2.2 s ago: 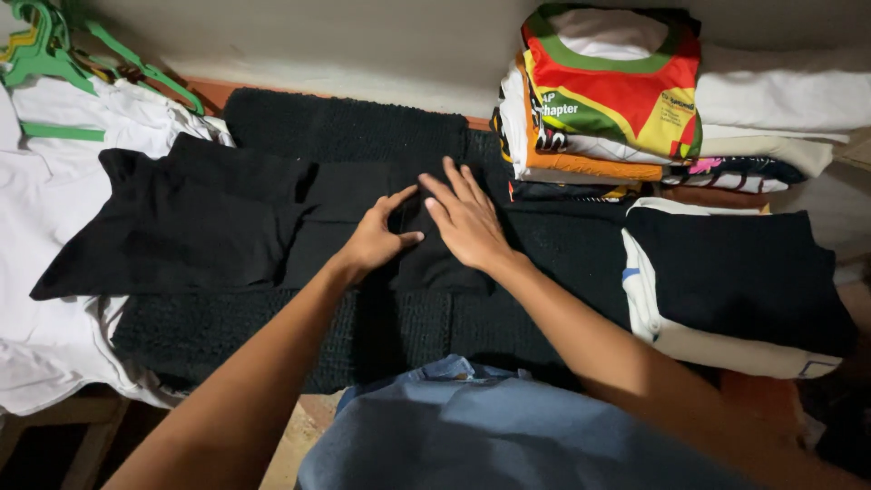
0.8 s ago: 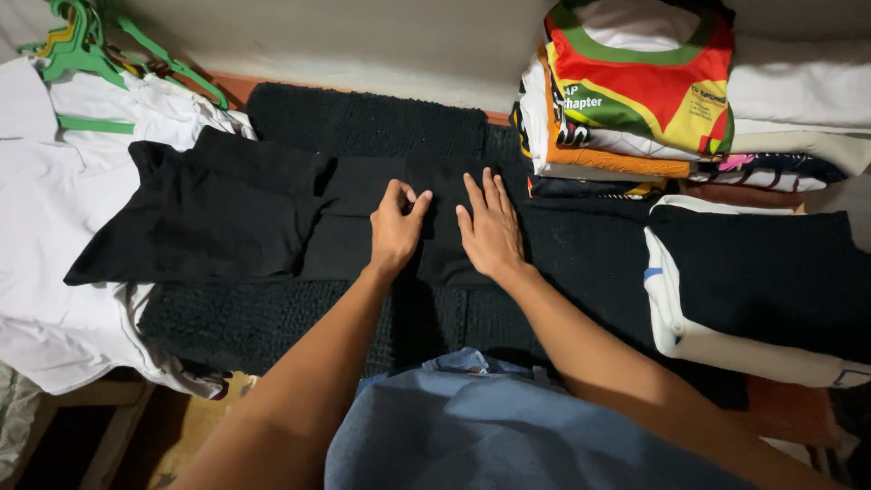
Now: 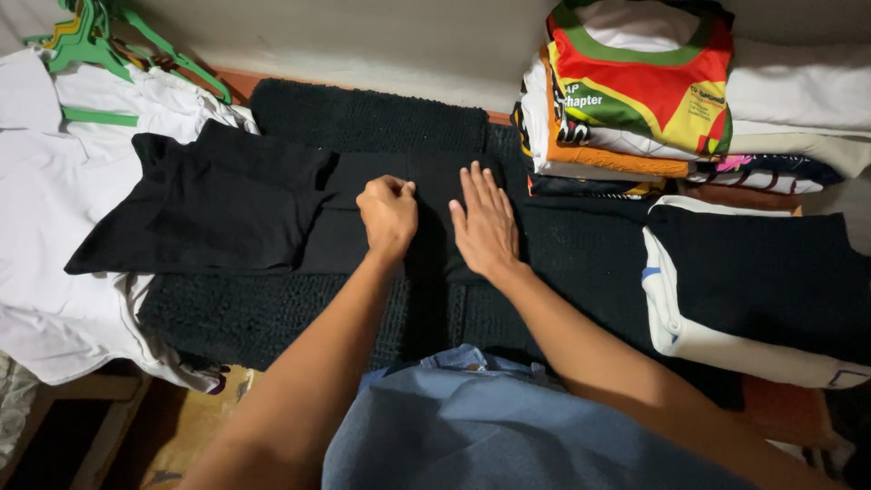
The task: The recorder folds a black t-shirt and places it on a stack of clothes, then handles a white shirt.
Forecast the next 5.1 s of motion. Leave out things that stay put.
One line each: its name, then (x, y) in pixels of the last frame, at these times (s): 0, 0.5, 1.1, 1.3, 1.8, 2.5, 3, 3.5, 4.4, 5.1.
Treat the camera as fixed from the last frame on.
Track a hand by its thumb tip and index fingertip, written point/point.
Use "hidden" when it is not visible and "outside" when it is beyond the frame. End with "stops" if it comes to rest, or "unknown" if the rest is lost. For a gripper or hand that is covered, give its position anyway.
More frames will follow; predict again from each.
black t-shirt with orange tag: (299, 214) (300, 215) (306, 215) (304, 210) (332, 206) (296, 208) (295, 207) (292, 211) (293, 205) (285, 218)
left hand: (408, 182)/(404, 185) (404, 192)/(397, 197) (414, 198)/(385, 178) (417, 210)/(405, 172) (450, 239)/(432, 178) (362, 177)/(353, 180) (363, 190)/(353, 203) (359, 192)/(345, 193) (349, 187)/(334, 182) (346, 208)/(359, 190)
right hand: (454, 203)/(466, 169) (419, 222)/(422, 181) (477, 210)/(497, 173) (477, 220)/(487, 179) (501, 189)/(497, 133) (379, 219)/(368, 167) (400, 240)/(404, 174) (398, 234)/(407, 173) (377, 231)/(386, 177) (401, 231)/(425, 183)

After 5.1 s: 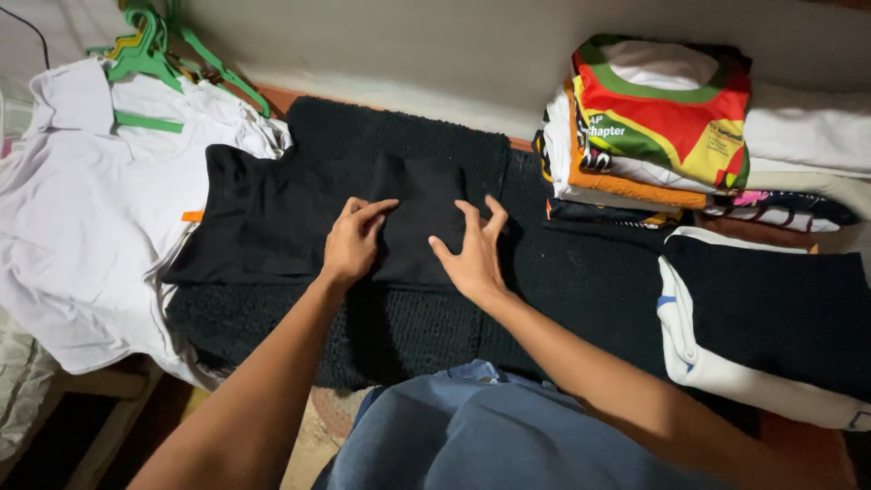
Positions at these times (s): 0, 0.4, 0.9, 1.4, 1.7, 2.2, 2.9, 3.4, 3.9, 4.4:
black t-shirt with orange tag: (324, 222) (317, 219) (364, 202) (380, 211) (378, 215) (380, 211) (380, 215) (396, 78) (410, 212) (412, 218)
left hand: (382, 216)/(395, 200) (368, 216)/(380, 195) (436, 224)/(423, 173) (383, 152)/(391, 177) (342, 191)/(335, 190) (340, 188)/(328, 195) (342, 192)/(333, 217) (254, 58)/(346, 80) (360, 210)/(334, 213) (361, 202)/(320, 201)
right hand: (432, 241)/(458, 198) (424, 227)/(467, 202) (469, 192)/(489, 160) (396, 215)/(402, 162) (375, 218)/(367, 185) (386, 247)/(399, 184) (397, 203)/(427, 192) (457, 131)/(403, 102) (420, 253)/(405, 199) (461, 202)/(470, 192)

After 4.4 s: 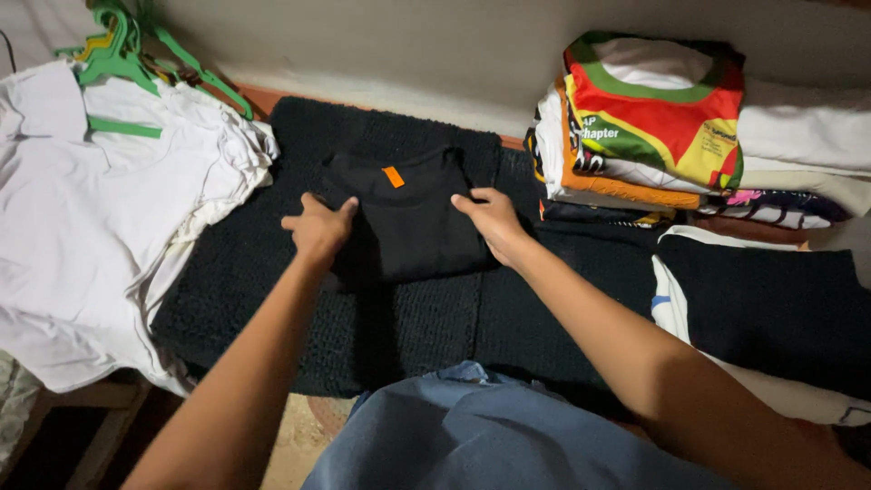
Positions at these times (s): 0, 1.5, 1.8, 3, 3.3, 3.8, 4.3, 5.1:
black t-shirt with orange tag: (404, 218) (409, 214) (407, 211) (392, 222) (387, 231) (384, 235) (377, 233) (375, 238)
left hand: (353, 202)/(311, 202) (353, 197)/(342, 200) (361, 189)/(351, 188) (344, 191)/(367, 208) (360, 216)/(335, 231) (294, 205)/(320, 227) (306, 238)/(305, 226) (305, 271)/(309, 274)
right hand: (454, 200)/(463, 190) (458, 195)/(477, 188) (452, 197)/(479, 189) (451, 213)/(433, 164) (438, 212)/(435, 203) (443, 222)/(439, 209) (434, 216)/(445, 188) (431, 220)/(442, 197)

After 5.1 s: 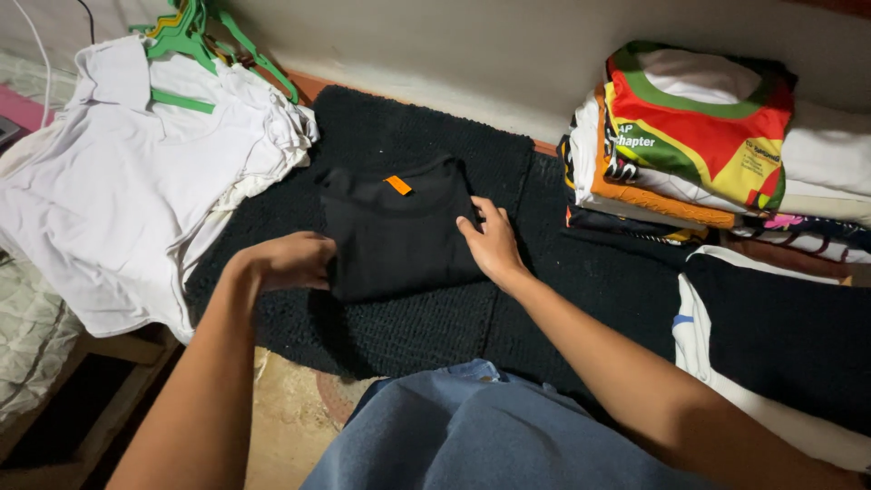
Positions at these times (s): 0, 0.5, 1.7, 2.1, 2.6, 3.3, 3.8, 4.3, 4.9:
left hand: (332, 257)/(335, 260) (339, 242)/(336, 234) (349, 199)/(360, 206) (344, 205)/(350, 208) (354, 214)/(309, 189) (422, 223)/(420, 192) (420, 222)/(418, 185) (410, 214)/(363, 177) (363, 226)/(316, 230)
right hand: (460, 219)/(472, 197) (464, 217)/(476, 197) (462, 214)/(480, 206) (463, 217)/(477, 210) (477, 215)/(484, 205) (425, 224)/(420, 180) (426, 224)/(421, 179) (424, 230)/(445, 184) (462, 223)/(485, 203)

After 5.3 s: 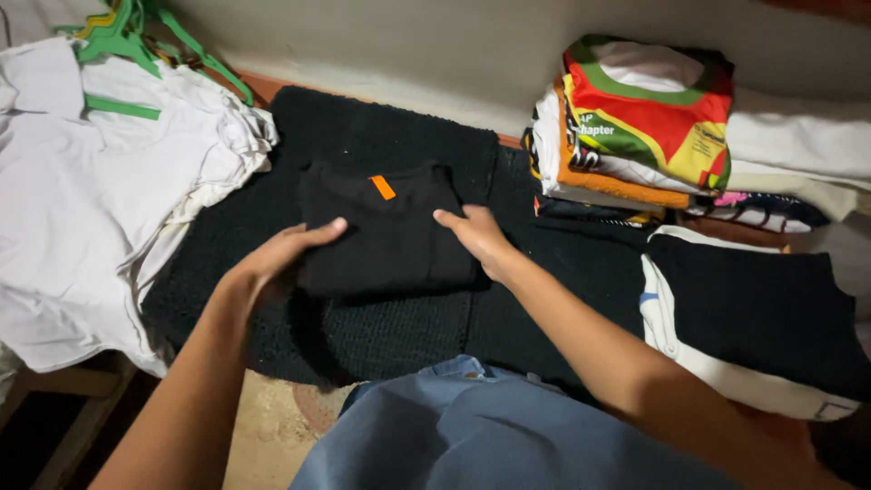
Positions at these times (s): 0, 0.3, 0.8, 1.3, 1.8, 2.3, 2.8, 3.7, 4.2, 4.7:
black t-shirt with orange tag: (388, 231) (422, 190) (475, 249) (588, 310) (632, 316) (820, 326) hidden hidden hidden hidden
folded dark navy garment: (751, 313) (751, 313) (751, 313) (751, 313) (740, 284) outside (748, 306) (729, 301) (732, 283) (726, 286)
left hand: (342, 229)/(331, 237) (372, 209)/(390, 213) (449, 244)/(427, 251) (545, 296)/(548, 298) (588, 314)/(592, 312) (785, 297)/(783, 308) (680, 278)/(691, 293) (734, 302)/(693, 293) (724, 296)/(682, 265) (699, 292)/(644, 266)
right hand: (437, 215)/(443, 225) (477, 188)/(485, 157) (552, 279)/(549, 270) (714, 355)/(747, 278) (790, 349)/(772, 287) outside (841, 364)/(838, 299) (772, 411)/(789, 321) (760, 381)/(793, 308) (755, 396)/(784, 308)

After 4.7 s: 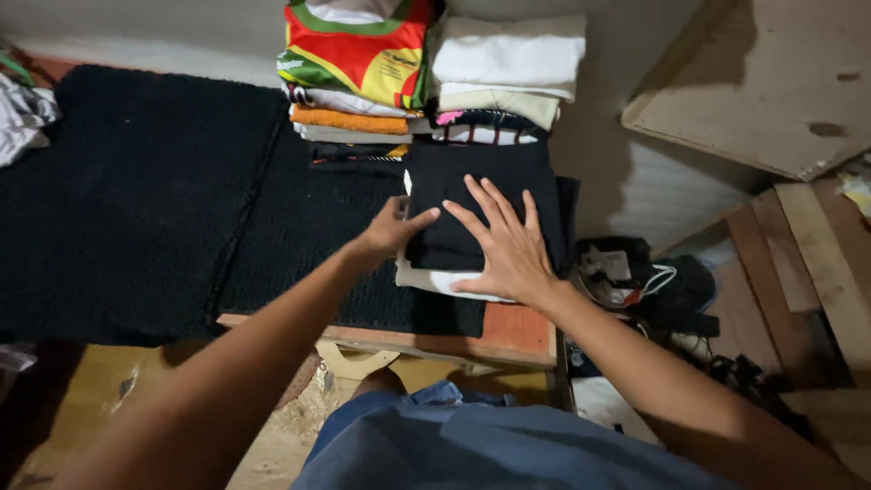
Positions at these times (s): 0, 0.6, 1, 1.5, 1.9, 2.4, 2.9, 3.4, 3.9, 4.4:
white shirt: (19, 120) (19, 120) (19, 120) (19, 120) (19, 120) outside outside outside stops
left hand: (435, 213)/(410, 201) (344, 232)/(326, 207) (119, 224)/(95, 201) outside outside outside outside outside outside (38, 97)/(51, 80)
right hand: (455, 291)/(447, 204) (381, 242)/(374, 209) (189, 221)/(171, 191) (60, 189)/(44, 167) (22, 153)/(0, 133) outside/(7, 111) outside outside (6, 52)/(4, 35) (53, 68)/(50, 57)

